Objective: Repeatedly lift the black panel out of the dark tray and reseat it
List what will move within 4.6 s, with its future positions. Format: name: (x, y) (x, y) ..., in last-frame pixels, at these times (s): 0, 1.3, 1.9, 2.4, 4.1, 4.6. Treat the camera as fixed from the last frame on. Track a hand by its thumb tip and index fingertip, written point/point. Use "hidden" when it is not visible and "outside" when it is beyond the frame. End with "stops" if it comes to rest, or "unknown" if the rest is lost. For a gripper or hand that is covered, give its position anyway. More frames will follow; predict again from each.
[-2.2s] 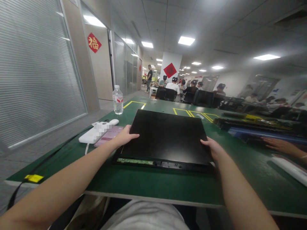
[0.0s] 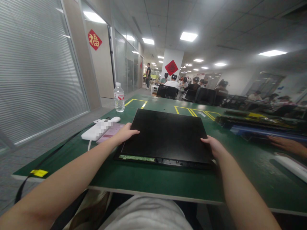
left hand: (140, 132)/(136, 128) (139, 132)/(135, 128) (139, 133)/(135, 129) (139, 133)/(135, 129) (133, 128)/(133, 126) (137, 131)/(136, 128)

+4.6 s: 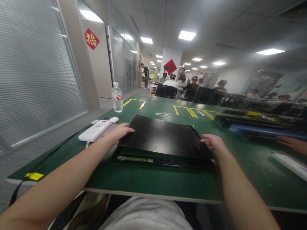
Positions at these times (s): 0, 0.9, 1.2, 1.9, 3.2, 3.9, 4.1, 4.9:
left hand: (135, 131)/(134, 128) (138, 133)/(136, 131) (137, 133)/(137, 131) (137, 134)/(137, 131) (136, 133)/(136, 128) (135, 132)/(135, 131) (135, 133)/(135, 133) (134, 135)/(134, 134)

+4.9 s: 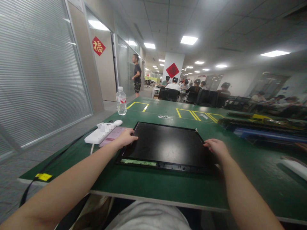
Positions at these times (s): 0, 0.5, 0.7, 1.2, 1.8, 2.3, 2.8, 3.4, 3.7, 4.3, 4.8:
left hand: (138, 137)/(137, 137) (138, 138)/(136, 136) (139, 138)/(136, 135) (138, 139)/(136, 135) (137, 154)/(145, 141) (132, 160)/(146, 142) (132, 159)/(147, 142) (132, 156)/(146, 142) (133, 156)/(146, 142) (136, 138)/(140, 136) (130, 138)/(140, 135)
right hand: (206, 142)/(205, 143) (206, 143)/(204, 144) (206, 143)/(204, 144) (206, 143)/(204, 144) (200, 146)/(196, 143) (199, 146)/(195, 142) (200, 146)/(195, 144) (200, 145)/(195, 144) (200, 146)/(196, 144) (206, 145)/(202, 143) (206, 147)/(202, 145)

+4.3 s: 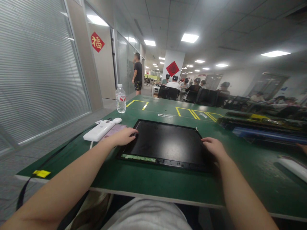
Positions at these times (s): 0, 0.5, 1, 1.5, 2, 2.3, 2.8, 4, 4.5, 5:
black flat panel: (166, 141) (166, 141) (167, 141) (166, 141) (168, 138) (167, 138) (166, 139) (166, 135) (167, 128) (172, 128)
left hand: (136, 136)/(139, 134) (129, 136)/(139, 133) (129, 137)/(138, 129) (130, 137)/(138, 132) (135, 131)/(138, 121) (136, 129)/(135, 123) (140, 132)/(138, 126) (139, 127)/(140, 120) (133, 120)/(135, 113) (133, 119)/(136, 117)
right hand: (204, 143)/(201, 141) (205, 146)/(201, 143) (204, 146)/(201, 143) (204, 146)/(201, 143) (205, 145)/(202, 143) (204, 146)/(201, 144) (204, 145)/(201, 144) (202, 142)/(203, 139) (203, 136)/(203, 135) (212, 133)/(212, 132)

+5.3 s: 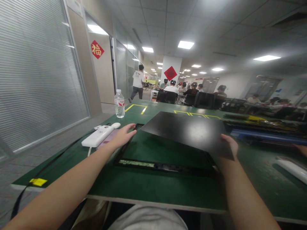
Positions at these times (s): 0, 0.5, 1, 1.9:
black flat panel: (188, 130) (219, 134) (215, 134) (213, 135)
left hand: (138, 131)/(137, 126) (139, 144)/(142, 136) (140, 145)/(143, 138) (140, 145)/(142, 140)
right hand: (221, 136)/(220, 135) (233, 139)/(233, 139) (230, 141)/(233, 141) (226, 145)/(230, 143)

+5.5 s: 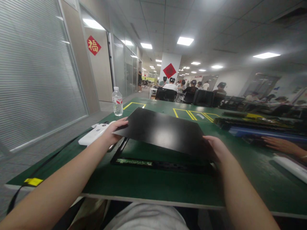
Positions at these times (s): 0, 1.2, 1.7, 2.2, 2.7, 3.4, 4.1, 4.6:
black flat panel: (164, 131) (162, 134) (162, 135) (162, 136) (163, 137) (163, 138) stops
left hand: (129, 122)/(133, 118) (130, 126)/(134, 120) (131, 127)/(134, 122) (134, 129)/(136, 124) (134, 131)/(134, 127) (134, 132)/(135, 129) (136, 135)/(134, 131) (136, 136)/(135, 133)

